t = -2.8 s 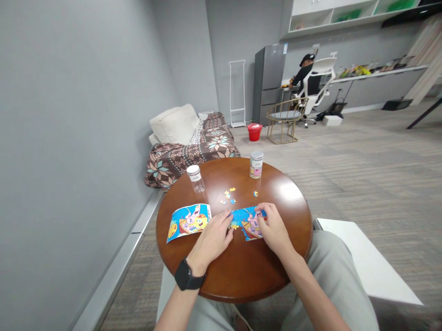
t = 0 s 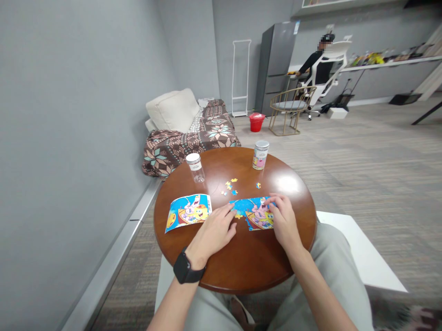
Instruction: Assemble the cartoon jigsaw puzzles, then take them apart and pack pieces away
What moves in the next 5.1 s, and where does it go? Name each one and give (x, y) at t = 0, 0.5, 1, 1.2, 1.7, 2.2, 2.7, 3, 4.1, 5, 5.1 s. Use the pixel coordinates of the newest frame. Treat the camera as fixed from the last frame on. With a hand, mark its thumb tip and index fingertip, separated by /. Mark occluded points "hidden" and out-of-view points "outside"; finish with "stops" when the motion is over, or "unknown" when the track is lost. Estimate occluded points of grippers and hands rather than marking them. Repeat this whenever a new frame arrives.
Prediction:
left hand: (233, 223)/(238, 213) (233, 224)/(240, 215) (234, 225)/(242, 216) (234, 224)/(240, 211) (225, 209)/(216, 205) (226, 212)/(216, 201) (219, 211)/(219, 205) (218, 212)/(217, 204) (223, 213)/(222, 202) (238, 195)/(236, 193) (237, 193)/(234, 192)
right hand: (271, 204)/(265, 207) (268, 205)/(263, 208) (265, 207)/(260, 209) (265, 207)/(260, 210) (264, 208)/(259, 211) stops

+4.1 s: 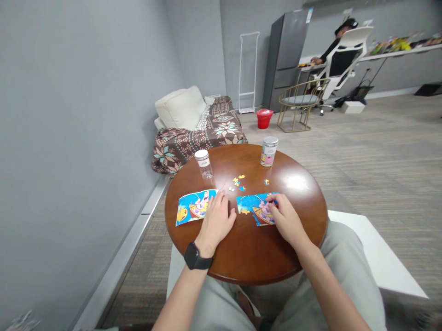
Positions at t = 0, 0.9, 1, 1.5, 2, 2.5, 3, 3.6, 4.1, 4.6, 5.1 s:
small multicolored puzzle piece: (267, 182) (267, 182) (267, 182) (267, 182) (252, 179) (241, 176) (240, 181) (240, 181) (241, 181) hidden hidden
left hand: (231, 208)/(230, 198) (246, 191)/(244, 189) (244, 189)/(242, 188) (237, 184)/(236, 184) (233, 188)/(232, 183) (232, 189)/(234, 187) (226, 186)/(230, 186) (233, 191)/(234, 189) stops
right hand: (270, 205)/(267, 204) (270, 205)/(266, 204) (270, 205)/(266, 205) (269, 203)/(264, 203) (261, 183)/(257, 183) (247, 177)/(240, 178) (243, 184)/(239, 180) (243, 184)/(236, 179) (244, 184)/(237, 181) stops

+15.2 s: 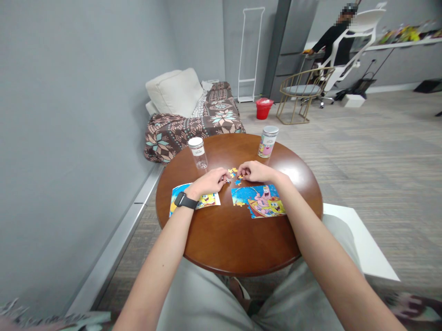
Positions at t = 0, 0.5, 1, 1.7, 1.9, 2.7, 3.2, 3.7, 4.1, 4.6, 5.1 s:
right hand: (245, 178)/(238, 178) (243, 176)/(239, 176) (242, 174)/(236, 172) (238, 177)/(231, 177) (238, 174)/(232, 175) stops

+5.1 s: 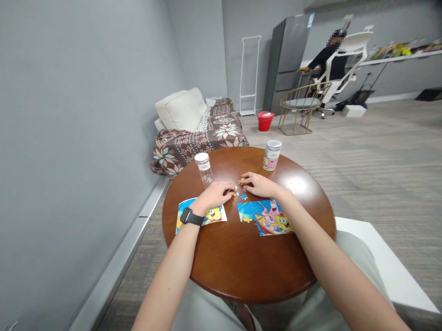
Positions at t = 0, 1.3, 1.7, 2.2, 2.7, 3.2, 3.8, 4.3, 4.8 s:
right hand: (244, 187)/(237, 186) (243, 187)/(237, 188) (242, 186)/(236, 185) (245, 188)/(237, 185) (245, 187)/(237, 186) (247, 187)/(242, 187) (249, 186)/(243, 186) (246, 196)/(242, 193) (246, 195)/(245, 192)

